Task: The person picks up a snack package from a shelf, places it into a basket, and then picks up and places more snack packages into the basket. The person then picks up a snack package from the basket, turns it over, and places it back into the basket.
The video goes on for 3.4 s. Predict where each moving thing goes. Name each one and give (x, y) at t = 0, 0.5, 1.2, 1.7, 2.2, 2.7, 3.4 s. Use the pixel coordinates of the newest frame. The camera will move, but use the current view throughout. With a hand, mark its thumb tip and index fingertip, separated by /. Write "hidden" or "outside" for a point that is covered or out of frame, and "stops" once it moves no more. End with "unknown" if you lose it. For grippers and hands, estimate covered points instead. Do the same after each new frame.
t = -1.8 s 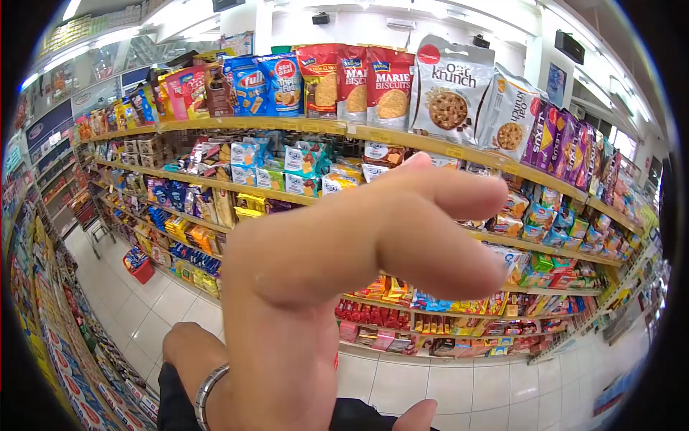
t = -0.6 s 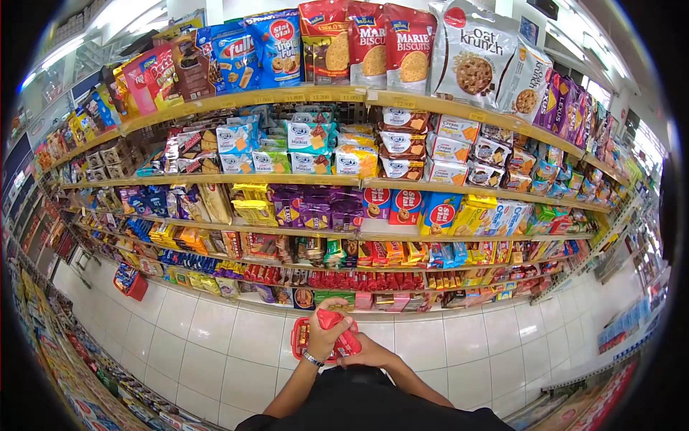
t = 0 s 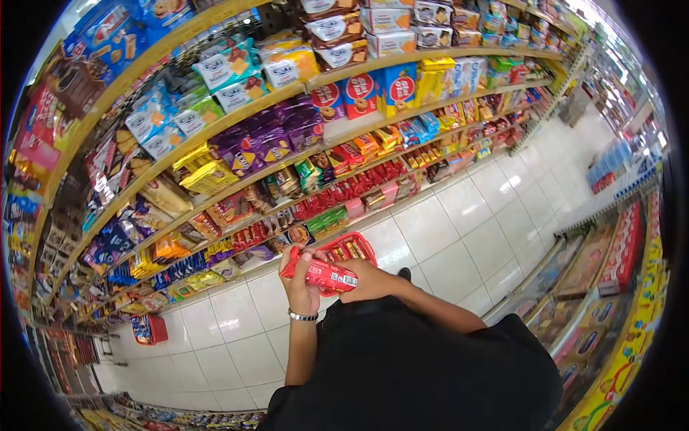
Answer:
red Ritz cheese cracker pack: (323, 275) (344, 248) (367, 241) (409, 225) (421, 179) (411, 163) (393, 165)
left hand: (308, 253)/(302, 245) (325, 235)/(310, 229) (329, 251)/(331, 247) (272, 271)/(277, 267) (308, 307)/(308, 303) (448, 263)/(431, 282) (466, 262)/(459, 277)
right hand: (342, 295)/(331, 270) (357, 267)/(360, 238) (395, 236)/(389, 239) (412, 227)/(410, 233) (420, 181)/(420, 184) (413, 163)/(413, 155) (390, 162)/(387, 152)

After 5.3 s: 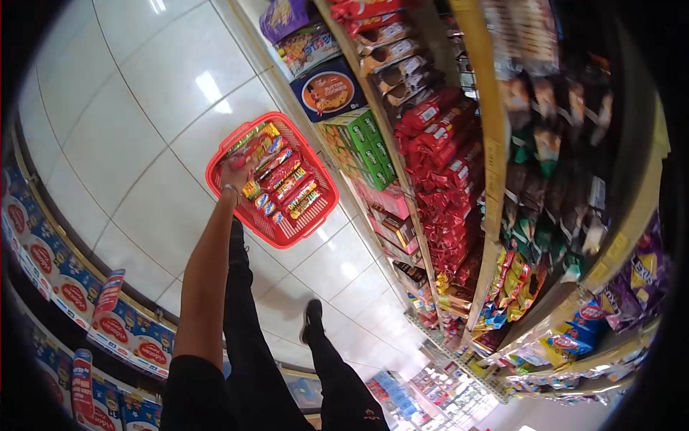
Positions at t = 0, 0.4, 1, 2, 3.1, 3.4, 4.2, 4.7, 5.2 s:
red Ritz kaya butter cracker pack: (239, 159) (262, 257) outside outside hidden hidden hidden hidden outside
left hand: (248, 154)/(246, 152) (250, 273)/(247, 276) outside outside unknown
right hand: (402, 425)/(399, 425) (381, 411)/(376, 410) outside/(443, 429) outside unknown

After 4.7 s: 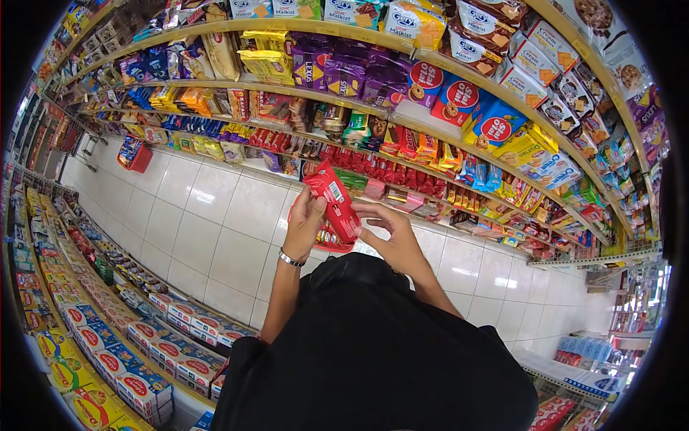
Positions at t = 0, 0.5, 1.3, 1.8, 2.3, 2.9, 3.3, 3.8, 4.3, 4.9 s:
red Ritz kaya butter cracker pack: (335, 201) (348, 214) (435, 247) (454, 215) (442, 190) (448, 198) (426, 200) (424, 183) (424, 181) (426, 177)
left hand: (322, 198)/(323, 184) (334, 196)/(329, 191) (300, 219)/(304, 210) (375, 278)/(366, 279) (406, 303)/(387, 307) (398, 309)/(386, 314) (394, 310)/(385, 315) (393, 309)/(383, 314) (393, 307)/(384, 313) (393, 303)/(386, 309)
right hand: (359, 230)/(357, 207) (360, 240)/(365, 204) (440, 257)/(433, 254) (453, 209)/(452, 208) (440, 181)/(442, 181) (445, 195)/(447, 196) (425, 206)/(427, 204) (422, 179)/(427, 177) (416, 185)/(430, 184) (427, 180)/(421, 182)

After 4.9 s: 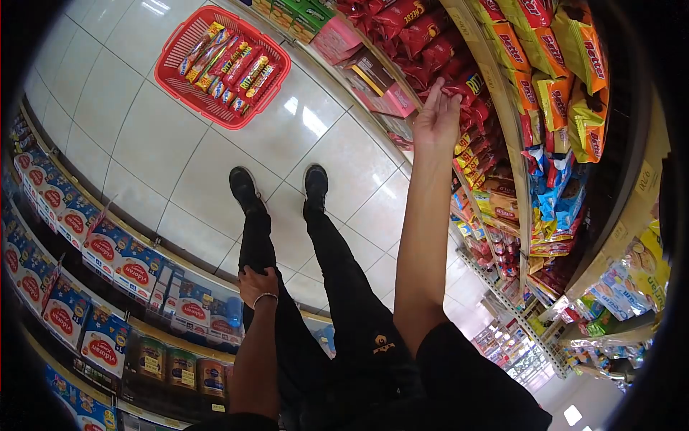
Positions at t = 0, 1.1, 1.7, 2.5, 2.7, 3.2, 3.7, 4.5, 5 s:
red Ritz kaya butter cracker pack: (236, 61) (236, 61) (236, 61) (236, 61) (236, 61) (232, 66) (214, 77) hidden hidden
left hand: (264, 271)/(250, 273) (251, 266)/(239, 268) (211, 262)/(205, 265) (278, 251)/(265, 258) (280, 249)/(266, 256) (280, 252)/(264, 259) (252, 246)/(242, 255) unknown
right hand: (464, 97)/(446, 88) (270, 153)/(274, 151) (200, 126)/(204, 122) (233, 76)/(224, 60) (226, 77)/(215, 59) (222, 66)/(217, 60) (227, 86)/(211, 69) unknown

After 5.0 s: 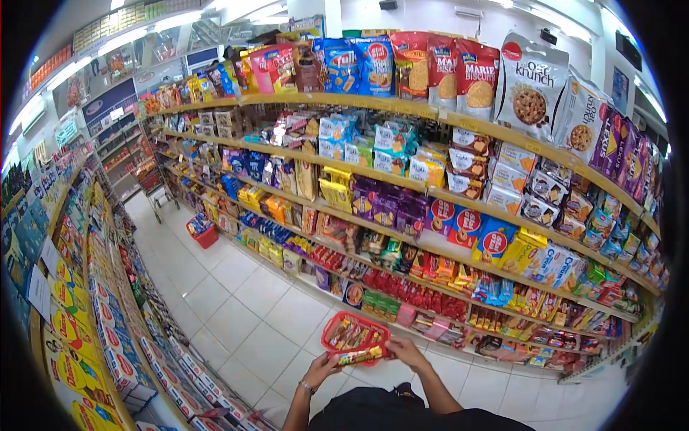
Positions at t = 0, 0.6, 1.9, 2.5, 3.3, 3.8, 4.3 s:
red Ritz kaya butter cracker pack: (360, 356) (362, 359) (322, 377) (313, 384) (324, 383) (369, 360) (455, 341)
left hand: (335, 354)/(339, 357) (331, 365)/(331, 361) (280, 375)/(282, 374) (265, 381)/(267, 382) (278, 378)/(282, 378) (332, 356)/(343, 355) (437, 328)/(437, 324)
right hand: (385, 345)/(382, 344) (393, 344)/(393, 344) (357, 360)/(360, 357) (350, 363)/(355, 360) (360, 367)/(359, 362) (399, 348)/(397, 346) (473, 353)/(473, 347)

